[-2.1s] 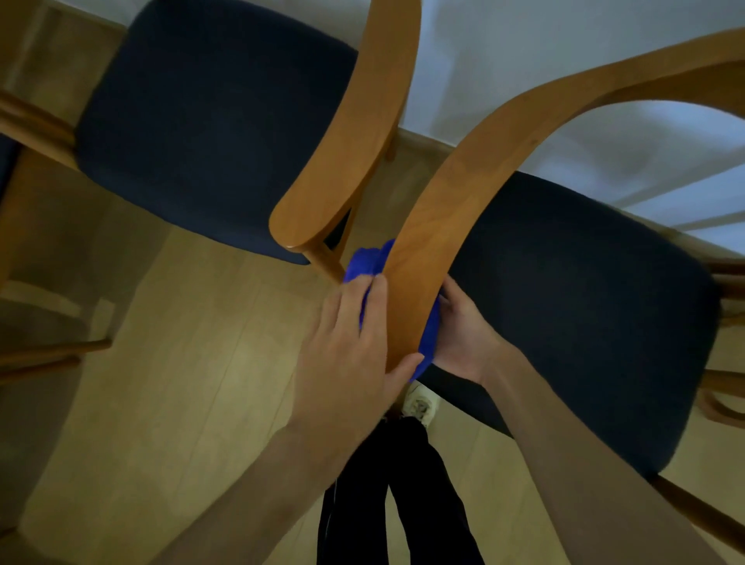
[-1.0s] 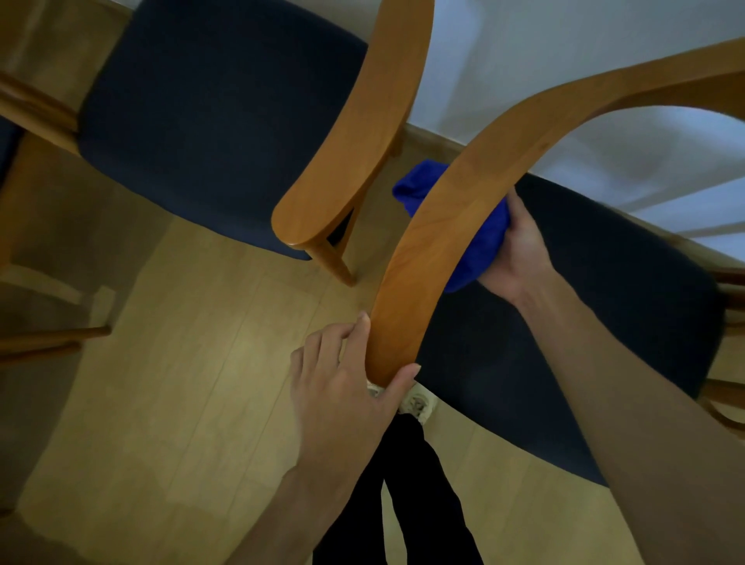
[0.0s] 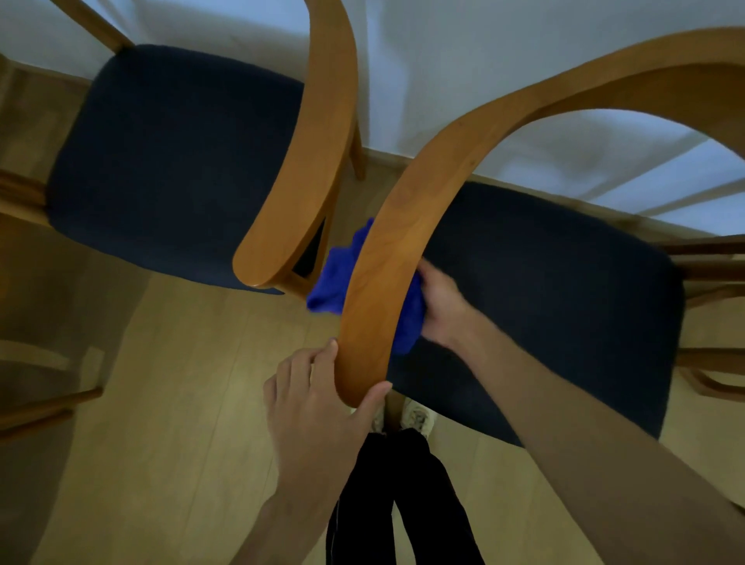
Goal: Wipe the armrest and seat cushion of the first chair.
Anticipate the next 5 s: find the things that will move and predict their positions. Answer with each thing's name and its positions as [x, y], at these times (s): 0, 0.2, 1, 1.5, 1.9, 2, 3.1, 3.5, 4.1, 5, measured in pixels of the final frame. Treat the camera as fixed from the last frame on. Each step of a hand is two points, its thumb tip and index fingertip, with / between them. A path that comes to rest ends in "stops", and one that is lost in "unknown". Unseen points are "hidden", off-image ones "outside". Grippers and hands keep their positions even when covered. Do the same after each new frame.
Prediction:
blue cleaning cloth: [370, 287] [411, 220] [513, 192] [521, 169] [511, 153] [513, 146] [725, 218] [744, 245] outside outside
left hand: [387, 384]/[331, 354] [387, 387]/[333, 355] [491, 205]/[482, 139] [509, 135]/[493, 109] [506, 134]/[493, 101] [508, 135]/[493, 99] outside outside outside outside
right hand: [399, 254]/[377, 262] [449, 190]/[425, 196] [558, 166]/[529, 177] [567, 140]/[535, 151] [550, 131]/[519, 125] [553, 128]/[523, 121] outside outside outside outside

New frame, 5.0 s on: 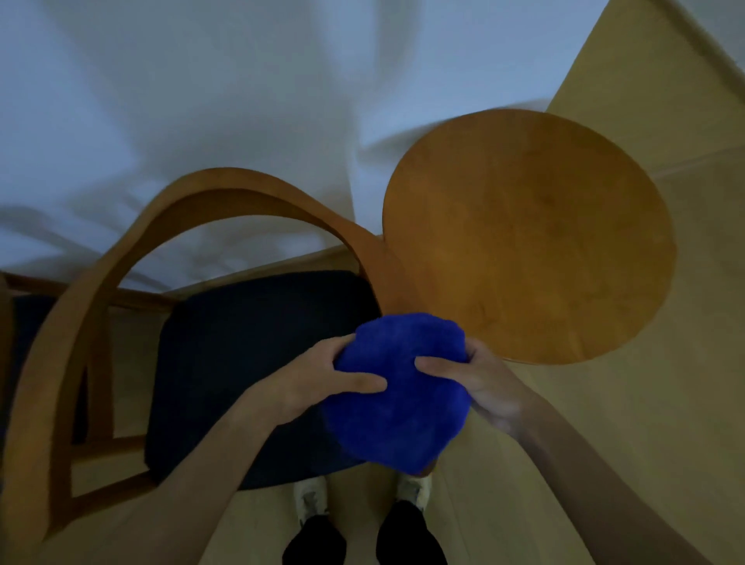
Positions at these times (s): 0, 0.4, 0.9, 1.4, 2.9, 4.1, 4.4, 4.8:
blue cleaning cloth: [399, 390] [367, 391] [363, 382] [353, 369] [389, 400] [253, 405] [230, 418] [210, 427]
left hand: [392, 378]/[396, 346] [349, 378]/[365, 368] [355, 371]/[348, 341] [334, 364]/[333, 345] [389, 358]/[413, 371] [226, 398]/[226, 383] [215, 420]/[204, 400] [183, 423]/[190, 417]
right hand: [413, 362]/[404, 344] [366, 365]/[363, 339] [367, 362]/[386, 329] [383, 341]/[400, 305] [401, 335]/[390, 297] [273, 387]/[281, 358] [259, 404]/[259, 384] [229, 410]/[226, 403]

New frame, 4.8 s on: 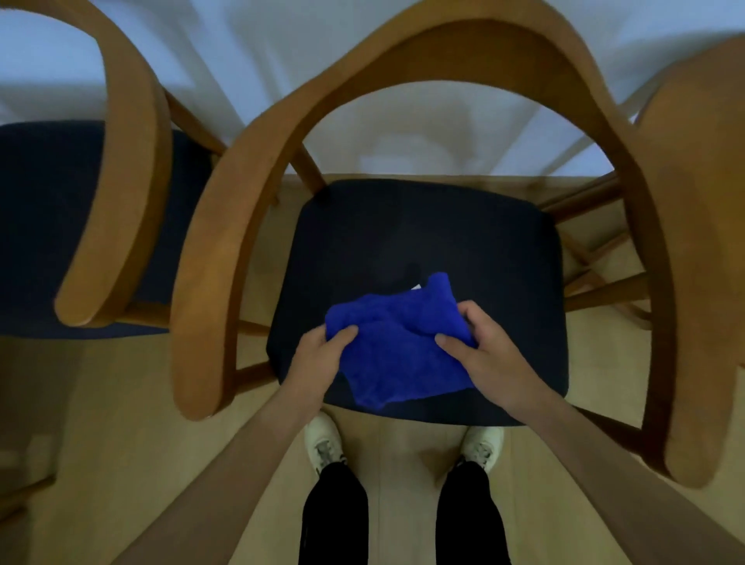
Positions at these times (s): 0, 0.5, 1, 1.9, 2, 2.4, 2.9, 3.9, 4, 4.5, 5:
blue cleaning cloth: [398, 344] [430, 338] [421, 323] [427, 308] [425, 305] [426, 305] [425, 305] [423, 302] [422, 302] [415, 289] [384, 224]
left hand: [357, 327]/[362, 324] [403, 315]/[406, 306] [369, 296]/[377, 286] [358, 351]/[360, 321] [355, 345]/[355, 304] [404, 344]/[404, 284] [406, 343]/[399, 298] [396, 348]/[398, 306] [396, 348]/[399, 305] [381, 326]/[389, 283] [343, 246]/[350, 223]
right hand: [435, 331]/[435, 323] [429, 341]/[420, 314] [489, 311]/[485, 306] [468, 357]/[463, 321] [463, 335]/[465, 295] [438, 338]/[454, 285] [438, 344]/[458, 295] [427, 354]/[455, 296] [427, 361]/[455, 299] [425, 327]/[447, 286] [387, 250]/[402, 214]

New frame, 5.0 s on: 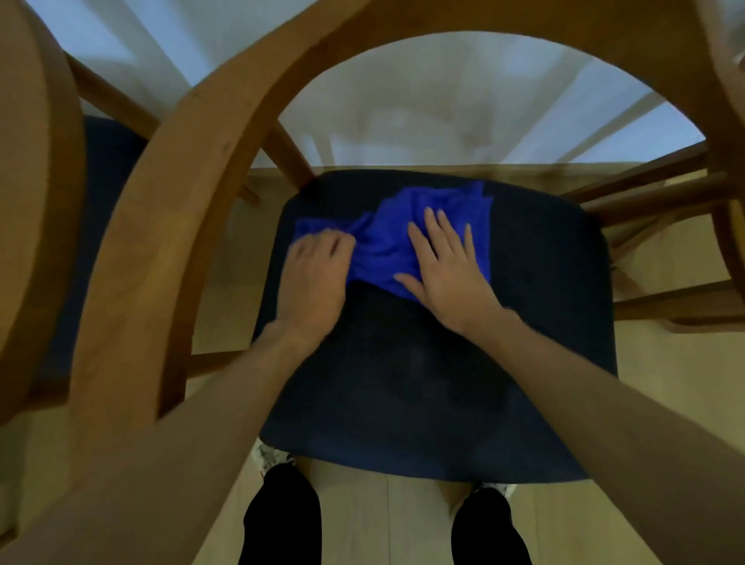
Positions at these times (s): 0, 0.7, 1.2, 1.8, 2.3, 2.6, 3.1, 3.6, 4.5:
blue cleaning cloth: [393, 239] [348, 215] [339, 346] [324, 281] [351, 261] [357, 270] [358, 204] [341, 287] [328, 223]
left hand: [341, 270]/[349, 239] [296, 230]/[301, 209] [298, 384]/[297, 346] [298, 305]/[292, 272] [296, 212]/[311, 203] [294, 225]/[307, 217] [343, 252]/[324, 213] [250, 231]/[241, 174] [214, 224]/[199, 151]
right hand: [399, 273]/[415, 224] [344, 243]/[338, 210] [339, 402]/[333, 359] [359, 296]/[349, 257] [391, 232]/[388, 160] [377, 247]/[384, 216] [393, 249]/[406, 223] [331, 313]/[343, 200] [303, 272]/[308, 175]

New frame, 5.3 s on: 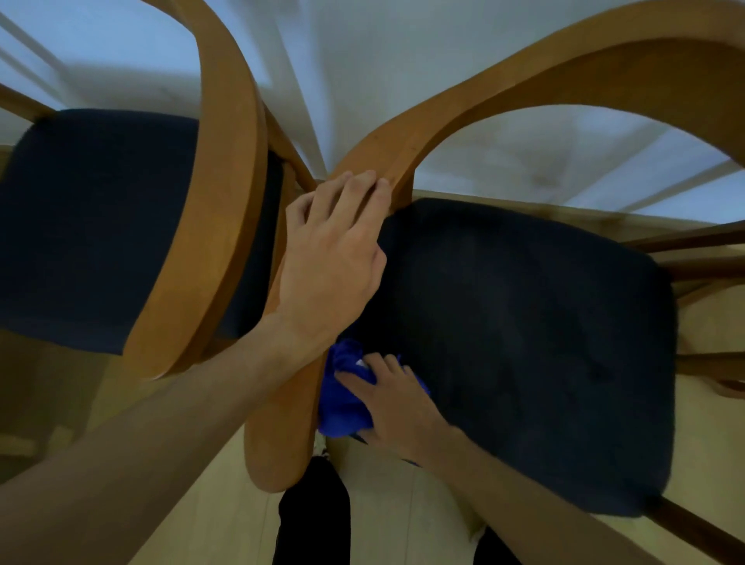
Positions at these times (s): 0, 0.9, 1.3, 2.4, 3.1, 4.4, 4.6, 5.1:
blue cleaning cloth: [359, 390] [410, 245] [369, 376] [407, 238] [435, 205] [368, 377] [374, 341] [380, 426]
left hand: [371, 237]/[379, 183] [369, 244]/[373, 186] [368, 240]/[374, 185] [373, 238]/[370, 184] [373, 240]/[370, 186] [377, 262]/[374, 211] [340, 389]/[338, 336] [313, 397]/[331, 358]
right hand: [355, 424]/[338, 368] [403, 281]/[403, 242] [369, 405]/[353, 363] [410, 276]/[402, 240] [425, 247]/[430, 218] [386, 410]/[363, 375] [383, 379]/[368, 340] [389, 447]/[359, 427]

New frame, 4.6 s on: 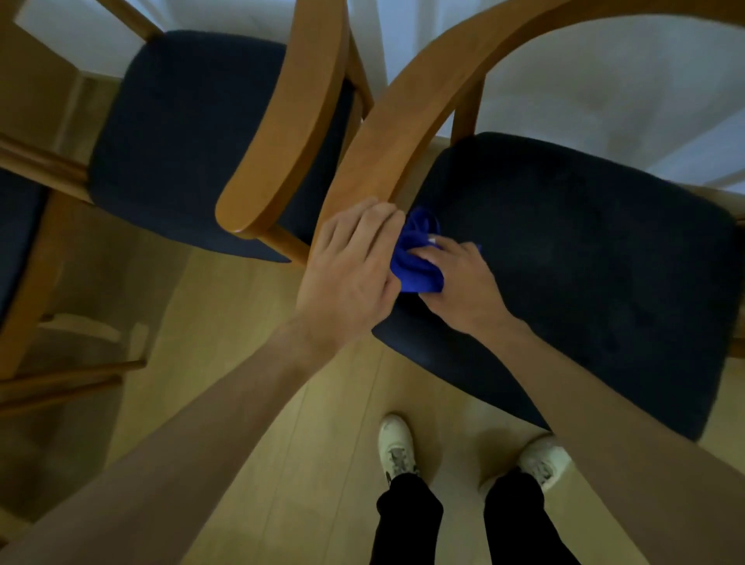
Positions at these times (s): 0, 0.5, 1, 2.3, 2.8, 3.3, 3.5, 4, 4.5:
blue cleaning cloth: [419, 253] [413, 334] [431, 302] [424, 366] [413, 268] [420, 368] [403, 301] [406, 359] [509, 234]
left hand: [387, 260]/[391, 215] [363, 264]/[383, 236] [361, 350]/[381, 340] [356, 423]/[362, 394] [366, 426]/[370, 401] [373, 432]/[372, 403] [377, 402]/[371, 370] [348, 401]/[344, 360] [399, 368]/[398, 327]
right hand: [423, 288]/[413, 251] [419, 353]/[394, 332] [439, 336]/[426, 300] [433, 393]/[409, 375] [414, 305]/[407, 264] [420, 395]/[402, 377] [413, 336]/[401, 292] [401, 390]/[386, 369] [512, 257]/[505, 216]

